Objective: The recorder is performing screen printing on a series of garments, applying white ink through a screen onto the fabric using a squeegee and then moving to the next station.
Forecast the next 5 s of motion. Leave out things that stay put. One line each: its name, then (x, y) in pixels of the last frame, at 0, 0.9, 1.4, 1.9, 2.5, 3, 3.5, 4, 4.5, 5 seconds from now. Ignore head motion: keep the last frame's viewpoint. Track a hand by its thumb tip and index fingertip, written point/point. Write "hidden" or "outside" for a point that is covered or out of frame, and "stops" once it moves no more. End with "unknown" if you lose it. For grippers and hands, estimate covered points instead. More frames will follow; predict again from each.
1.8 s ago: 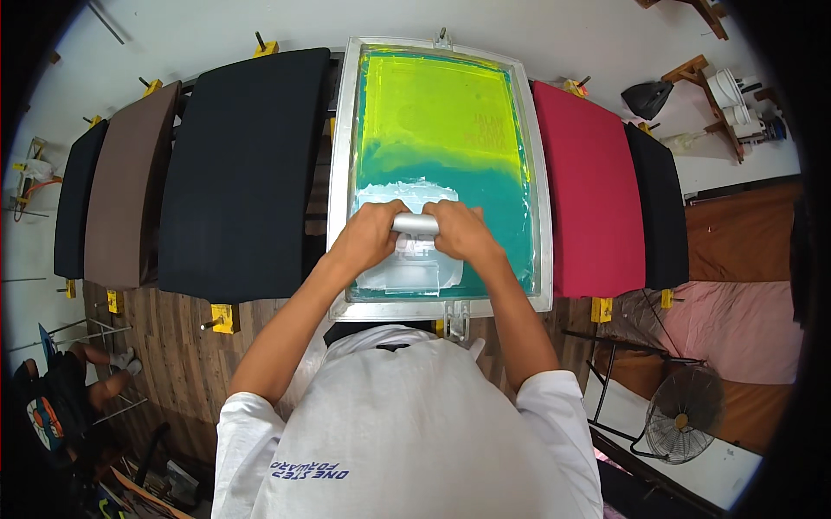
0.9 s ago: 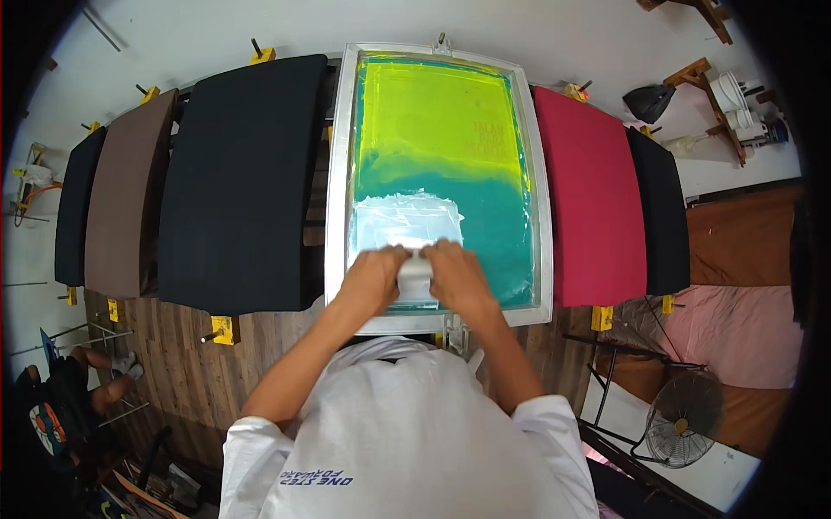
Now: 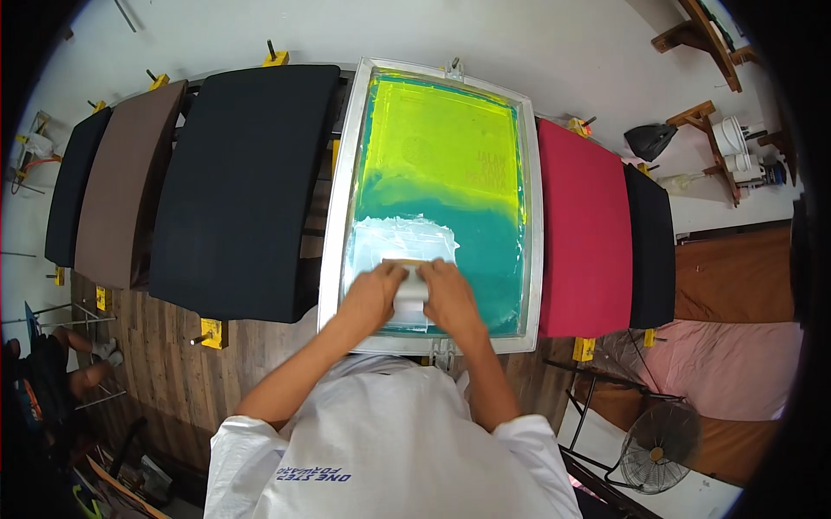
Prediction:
metal-handled squeegee: (410, 280) (406, 332) (403, 315) (403, 272) (411, 271) (410, 294) (409, 280) (406, 289) (403, 275) (403, 332)
left hand: (386, 298)/(402, 276) (378, 342)/(401, 316) (376, 335)/(398, 304) (375, 287)/(398, 264) (384, 287)/(406, 264) (381, 309)/(405, 283) (379, 304)/(404, 273) (378, 301)/(402, 275) (376, 286)/(399, 261) (377, 341)/(396, 317)
right hand: (432, 300)/(421, 276) (428, 341)/(418, 316) (421, 327)/(411, 306) (425, 285)/(412, 263) (433, 288)/(419, 265) (431, 309)/(417, 284) (429, 299)/(415, 274) (428, 298)/(414, 279) (425, 285)/(414, 262) (426, 339)/(412, 315)

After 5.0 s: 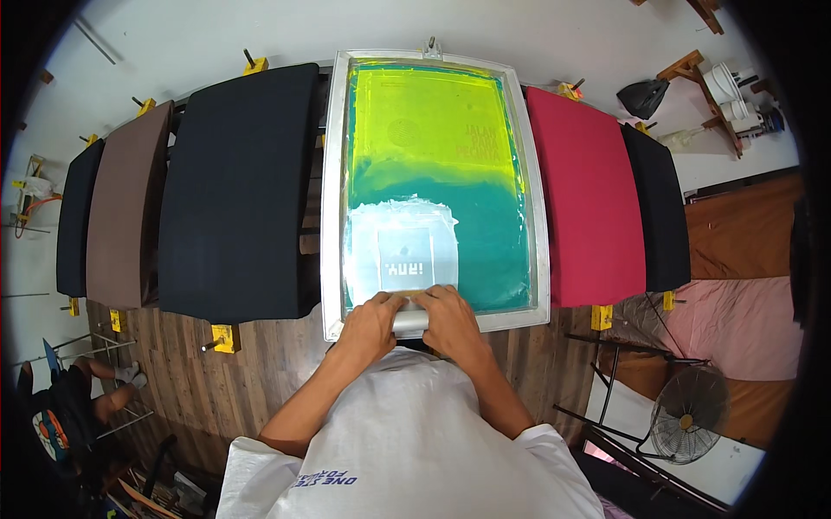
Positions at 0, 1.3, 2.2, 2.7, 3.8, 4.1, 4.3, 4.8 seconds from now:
metal-handled squeegee: (410, 317) (412, 233) (414, 304) stops
left hand: (385, 328)/(401, 302) (389, 246)/(399, 231) (389, 309)/(404, 290) (402, 320)/(400, 292) (385, 310)/(396, 289) (384, 315)/(396, 291) (385, 320)/(397, 297) (383, 324)/(395, 295)
right hand: (434, 321)/(418, 299) (433, 244)/(418, 228) (432, 313)/(421, 289) (462, 346)/(459, 348) (456, 343)/(443, 347) stops

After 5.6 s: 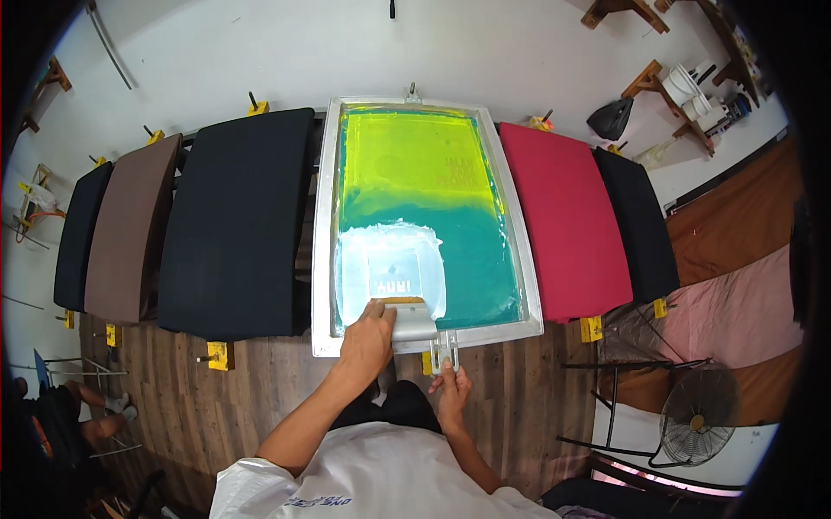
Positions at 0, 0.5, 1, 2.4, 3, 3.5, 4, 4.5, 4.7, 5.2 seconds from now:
left hand: (381, 342)/(389, 310) (388, 331)/(391, 319) (385, 330)/(391, 313) (381, 334)/(390, 309) (380, 333)/(390, 309) (381, 335)/(390, 310) (380, 334)/(390, 309) (381, 333)/(390, 309) (382, 326)/(388, 311) (384, 311)/(389, 297)
right hand: (449, 362)/(437, 372) (456, 358)/(443, 367) (457, 355)/(443, 366) (453, 355)/(439, 363) (453, 354)/(439, 363) (452, 355)/(439, 364) (452, 354)/(439, 362) (452, 354)/(439, 362) (454, 355)/(439, 362) (422, 307)/(428, 286)

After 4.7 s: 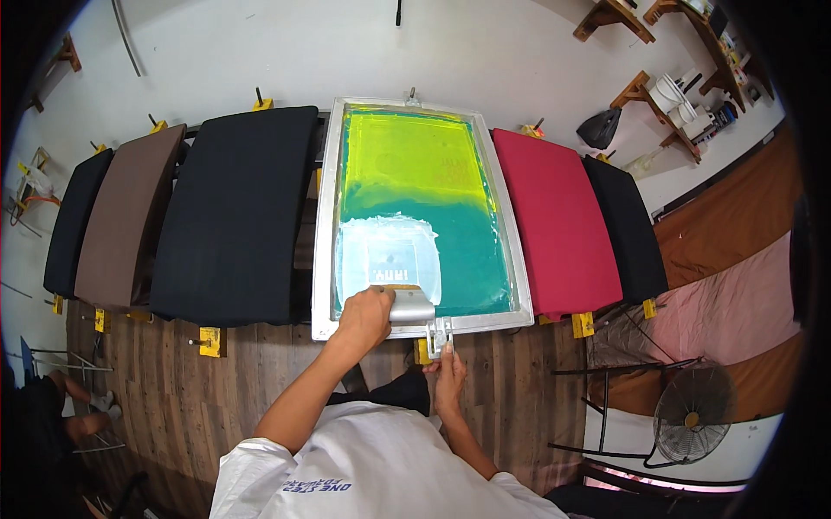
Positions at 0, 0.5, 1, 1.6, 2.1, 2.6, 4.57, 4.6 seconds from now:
metal-handled squeegee: (405, 305) (404, 293) (402, 294) (401, 313) (394, 288) (376, 254) (404, 314) (405, 309)
left hand: (379, 315)/(386, 301) (381, 301)/(387, 287) (382, 302)/(385, 290) (381, 322)/(391, 299) (373, 294)/(387, 277) (360, 263)/(368, 253) (381, 322)/(394, 306) (381, 315)/(393, 300)
right hand: (450, 348)/(434, 355) (420, 293)/(427, 273) (420, 302)/(412, 294) (419, 320)/(407, 301) (411, 293)/(404, 278) (396, 264)/(387, 252) (421, 327)/(410, 304) (421, 318)/(410, 297)

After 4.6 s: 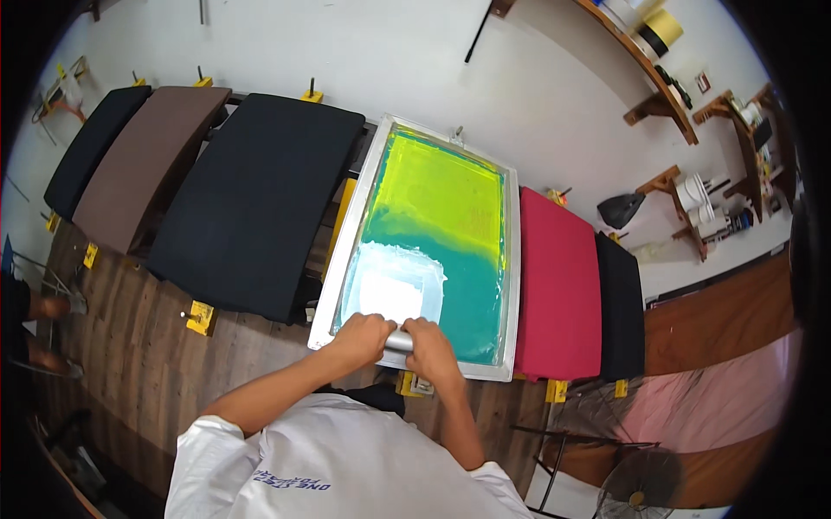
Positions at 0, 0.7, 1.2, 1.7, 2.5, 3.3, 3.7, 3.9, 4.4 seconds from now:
metal-handled squeegee: (399, 339) (405, 319) (403, 332) (399, 347) (394, 321) (390, 316) (397, 314) (394, 315) (402, 298)
left hand: (375, 339)/(390, 327) (383, 320)/(397, 308) (381, 334)/(390, 324) (377, 352)/(390, 333) (373, 331)/(390, 310) (359, 339)/(388, 308) (371, 323)/(394, 300) (368, 332)/(392, 305) (376, 306)/(398, 287)
right hand: (412, 351)/(406, 329) (418, 332)/(408, 307) (417, 341)/(404, 317) (412, 358)/(402, 330) (410, 339)/(401, 311) (400, 339)/(396, 312) (414, 329)/(403, 303) (410, 343)/(401, 309) (417, 319)/(408, 291)

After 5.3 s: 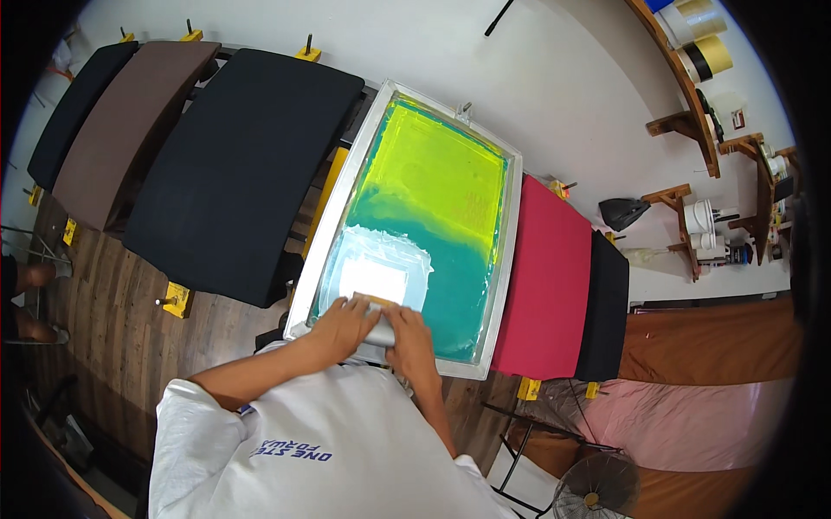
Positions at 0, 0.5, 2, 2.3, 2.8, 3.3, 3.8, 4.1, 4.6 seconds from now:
metal-handled squeegee: (378, 322) (384, 295) (375, 305) (376, 311) (373, 305) (375, 317) (373, 321) (368, 323) (368, 326)
left hand: (354, 328)/(377, 306) (358, 301)/(382, 284) (342, 316)/(373, 291) (344, 318)/(377, 292) (342, 320)/(375, 294) (343, 330)/(375, 299) (345, 336)/(376, 304) (342, 340)/(375, 307) (337, 341)/(376, 310)
right hand: (394, 342)/(387, 308) (397, 317)/(392, 286) (388, 327)/(382, 294) (391, 330)/(383, 298) (386, 332)/(383, 299) (392, 339)/(382, 307) (389, 344)/(382, 309) (386, 347)/(379, 313) (382, 352)/(376, 320)

